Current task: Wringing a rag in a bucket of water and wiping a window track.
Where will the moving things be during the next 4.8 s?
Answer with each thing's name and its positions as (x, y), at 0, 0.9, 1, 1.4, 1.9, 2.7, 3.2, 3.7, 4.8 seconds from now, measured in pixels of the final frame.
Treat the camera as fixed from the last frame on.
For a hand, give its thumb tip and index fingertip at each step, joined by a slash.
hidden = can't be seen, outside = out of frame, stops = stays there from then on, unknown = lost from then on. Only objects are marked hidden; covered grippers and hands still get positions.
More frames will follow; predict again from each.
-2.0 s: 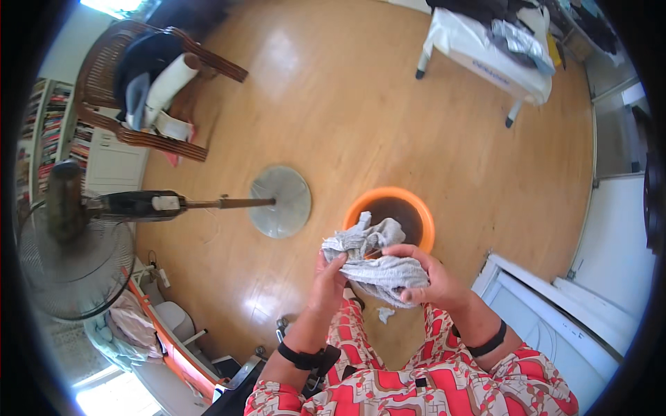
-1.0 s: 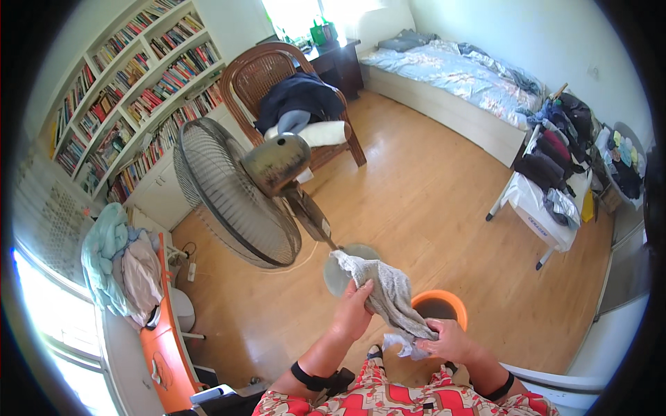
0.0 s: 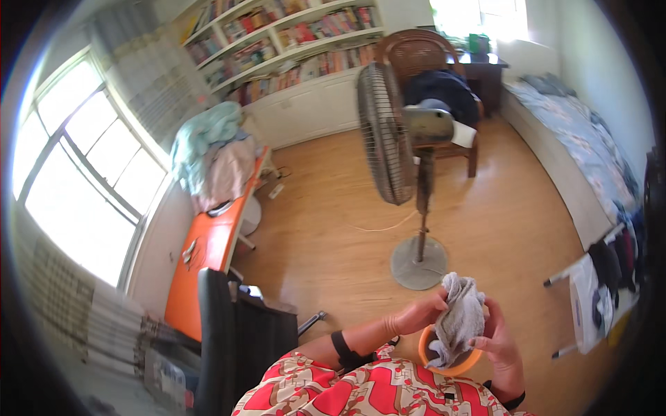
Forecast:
light grey cloth rag: (458, 317) (394, 289) (415, 291) (486, 324) (516, 349) (466, 354) (422, 309) (374, 259) (287, 225)
left hand: (447, 302)/(468, 289) (373, 282)/(392, 270) (398, 269)/(418, 265) (480, 289)/(492, 300) (512, 307)/(525, 321) (456, 330)/(470, 336) (429, 296)/(441, 298) (372, 260)/(367, 253) (271, 222)/(271, 220)
right hand: (471, 342)/(475, 298) (431, 311)/(418, 291) (441, 319)/(432, 300) (487, 363)/(489, 339) (536, 372)/(544, 369) (496, 384)/(498, 382) (441, 307)/(446, 296) (457, 299)/(457, 293) (420, 238)/(419, 235)

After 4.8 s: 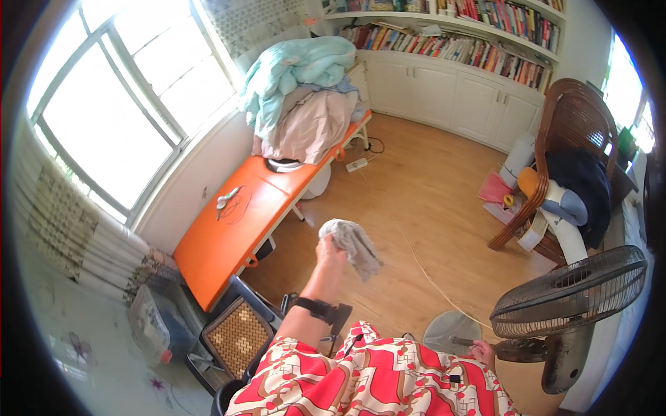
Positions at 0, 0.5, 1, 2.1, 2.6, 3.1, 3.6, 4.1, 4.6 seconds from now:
light grey cloth rag: (352, 245) (329, 203) (327, 175) (338, 193) hidden hidden hidden hidden (294, 151)
left hand: (333, 231)/(335, 225) (321, 198)/(323, 192) (320, 175)/(332, 163) (257, 211)/(265, 210) (249, 185)/(256, 184) (220, 180)/(227, 181) (225, 176)/(231, 176) (233, 202)/(239, 201) (233, 218)/(239, 218)
right hand: (472, 349)/(474, 342) (457, 338)/(459, 336) (334, 160)/(318, 170) (348, 184)/(357, 189) unknown

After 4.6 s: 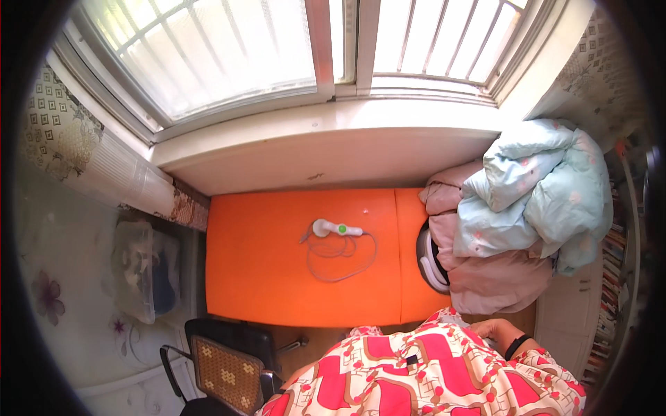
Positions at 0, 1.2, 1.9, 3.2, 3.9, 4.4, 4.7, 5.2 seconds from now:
light grey cloth rag: (456, 319) (450, 148) (396, 68) (428, 70) (380, 78) stops
left hand: (316, 356)/(324, 356) (320, 321)/(321, 320) (367, 127)/(366, 114) stops
right hand: (460, 343)/(457, 341) (463, 139)/(455, 131) (389, 70)/(390, 62) (428, 64)/(435, 60) (403, 72)/(405, 73) (459, 84)/(458, 83) stops

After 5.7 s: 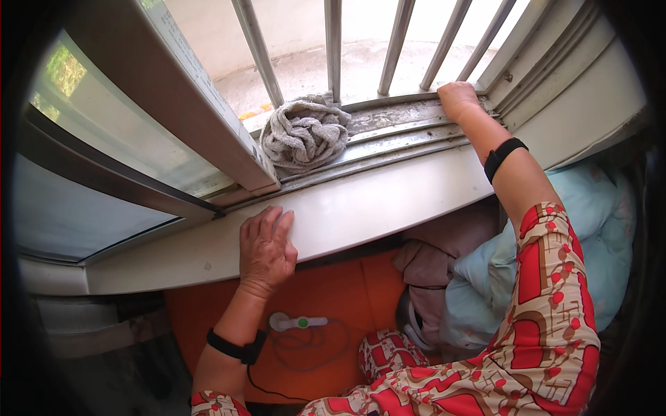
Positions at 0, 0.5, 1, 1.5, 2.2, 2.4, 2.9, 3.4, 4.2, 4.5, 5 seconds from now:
light grey cloth rag: (305, 134) (305, 134) (301, 132) (300, 131) (463, 72) (493, 86) (491, 85) (490, 94) (454, 92) (413, 108) (476, 96)
right hand: (449, 99)/(447, 100) (396, 74)/(400, 71) (292, 168)/(292, 128) (311, 153)/(300, 134) (493, 76)/(499, 67) (506, 85)/(519, 79) (471, 91)/(496, 87) (475, 93)/(494, 88) (456, 103)/(475, 92) (413, 117)/(428, 104) (487, 95)/(498, 90)

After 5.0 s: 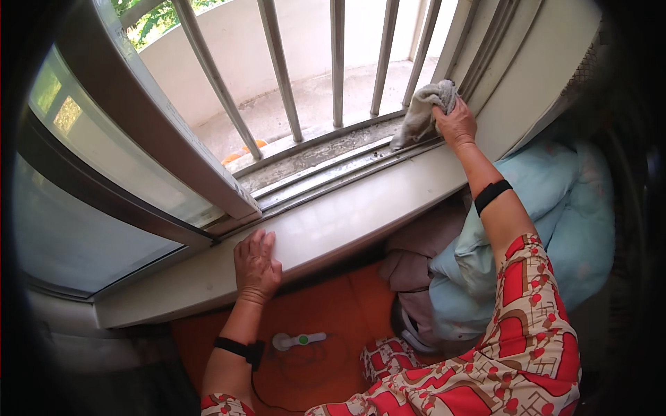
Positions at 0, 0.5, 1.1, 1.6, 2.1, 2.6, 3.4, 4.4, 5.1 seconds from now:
light grey cloth rag: (428, 109) (414, 130) (410, 115) (405, 134) (409, 119) (367, 135) (439, 110) (356, 141) (296, 145)
right hand: (433, 107)/(445, 100) (410, 138)/(428, 129) (426, 97)/(429, 99) (407, 146)/(422, 134) (418, 105)/(435, 106) (356, 137)/(367, 131) (426, 108)/(447, 98) (349, 142)/(364, 137) (309, 118)/(304, 119)

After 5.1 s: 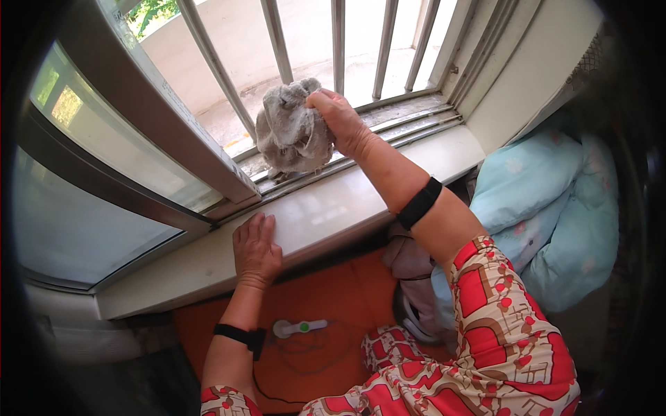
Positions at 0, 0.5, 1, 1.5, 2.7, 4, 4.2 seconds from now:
light grey cloth rag: (293, 127) (412, 129) (396, 134) (323, 165) (451, 118) outside outside
right hand: (306, 100)/(302, 102) (449, 93)/(452, 92) (392, 133)/(410, 118) (300, 170)/(310, 154) (436, 111)/(458, 107) outside outside

